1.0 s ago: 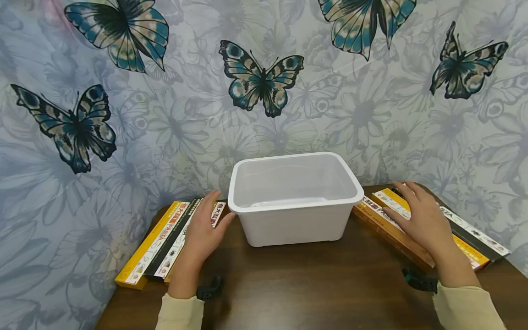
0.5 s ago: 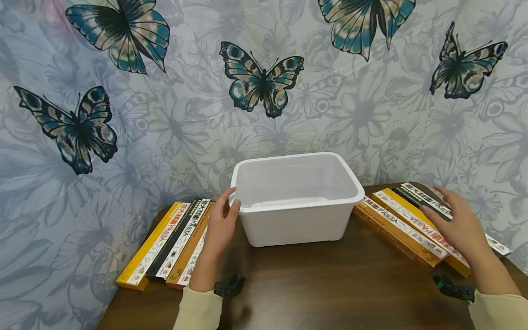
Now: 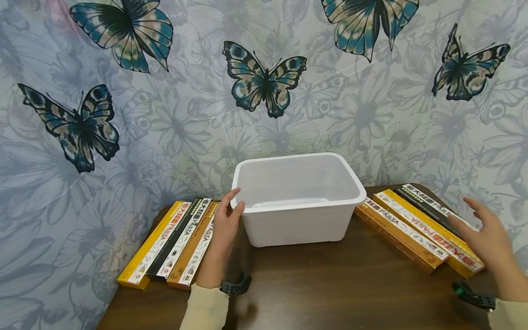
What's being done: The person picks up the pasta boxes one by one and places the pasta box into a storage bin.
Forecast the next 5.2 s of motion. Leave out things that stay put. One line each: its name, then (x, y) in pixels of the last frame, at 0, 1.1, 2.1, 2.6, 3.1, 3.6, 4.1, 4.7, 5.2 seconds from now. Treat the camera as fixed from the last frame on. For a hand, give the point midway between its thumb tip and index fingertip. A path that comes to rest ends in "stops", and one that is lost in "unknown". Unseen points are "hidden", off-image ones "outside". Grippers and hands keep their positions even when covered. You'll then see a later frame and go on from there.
black pasta box: (439, 211) (439, 211) (441, 211) (441, 212) (448, 207) (452, 217) (445, 202) (421, 173) (381, 169)
right hand: (463, 208) (485, 229) unknown

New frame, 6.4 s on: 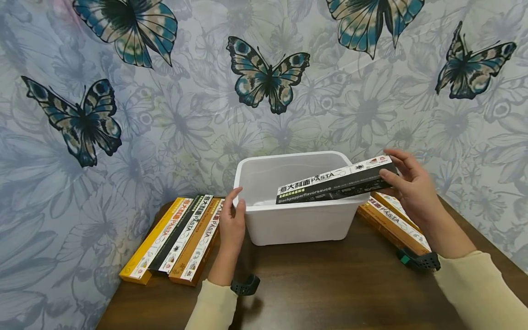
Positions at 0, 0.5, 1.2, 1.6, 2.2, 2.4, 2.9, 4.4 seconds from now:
black pasta box: (337, 182) (325, 186) (322, 186) (319, 189) hidden hidden hidden hidden
right hand: (385, 163) (352, 166) (335, 174) (332, 182) (331, 187) (332, 188) (351, 186) (427, 213)

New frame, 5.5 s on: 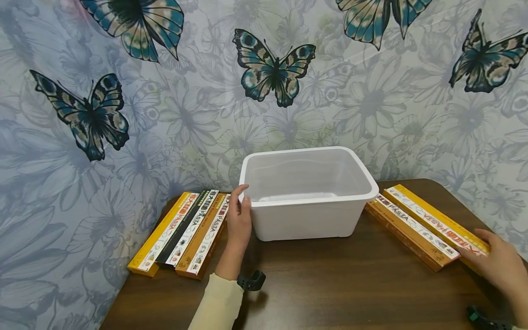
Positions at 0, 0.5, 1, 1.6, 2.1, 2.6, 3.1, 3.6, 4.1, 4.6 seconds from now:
yellow pasta box: (436, 221) (438, 223) (442, 222) (447, 219) (450, 217) (453, 209) (448, 183) (424, 169) (394, 168) (369, 169)
right hand: (474, 237) (480, 245) (485, 240) (498, 234) (500, 229) (503, 220) (509, 193) (489, 177) (457, 165) (419, 160)

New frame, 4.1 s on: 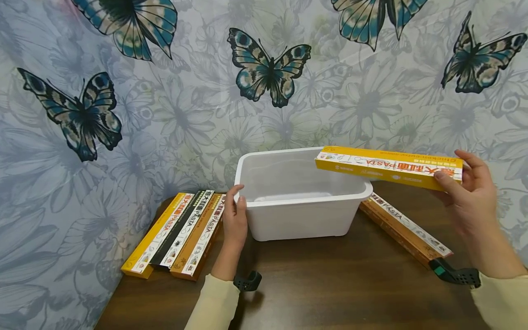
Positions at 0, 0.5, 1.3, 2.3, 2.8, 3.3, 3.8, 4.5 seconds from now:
yellow pasta box: (388, 168) (364, 169) (341, 172) (317, 179) (294, 193) stops
right hand: (448, 164) (412, 160) (375, 156) (342, 159) (340, 159) (349, 156) (365, 161) (398, 187)

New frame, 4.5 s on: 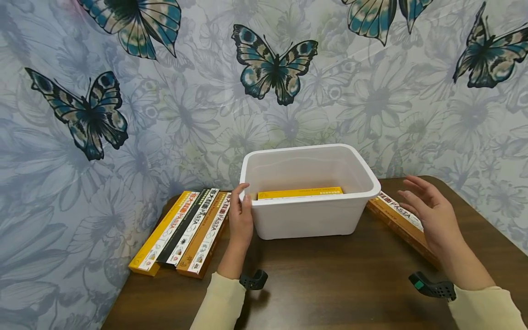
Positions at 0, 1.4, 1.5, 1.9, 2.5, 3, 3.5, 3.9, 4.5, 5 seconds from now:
brown pasta box: (403, 225) (403, 225) (403, 225) (411, 227) (414, 225) (418, 220) (426, 216) (425, 214) (433, 211) (435, 194)
right hand: (408, 186) (437, 225) (437, 227) (434, 236) (436, 239) (444, 231) (455, 228) (460, 224) (469, 219) (484, 204)

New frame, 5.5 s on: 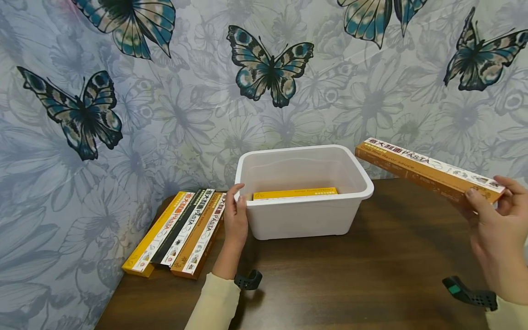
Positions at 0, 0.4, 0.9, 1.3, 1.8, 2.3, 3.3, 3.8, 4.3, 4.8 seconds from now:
brown pasta box: (427, 172) (409, 167) (383, 176) (367, 176) (352, 177) (338, 179) hidden hidden hidden hidden
right hand: (483, 184) (472, 177) (445, 171) (424, 164) (403, 161) (385, 163) (348, 179) (355, 177) (361, 179) (365, 180)

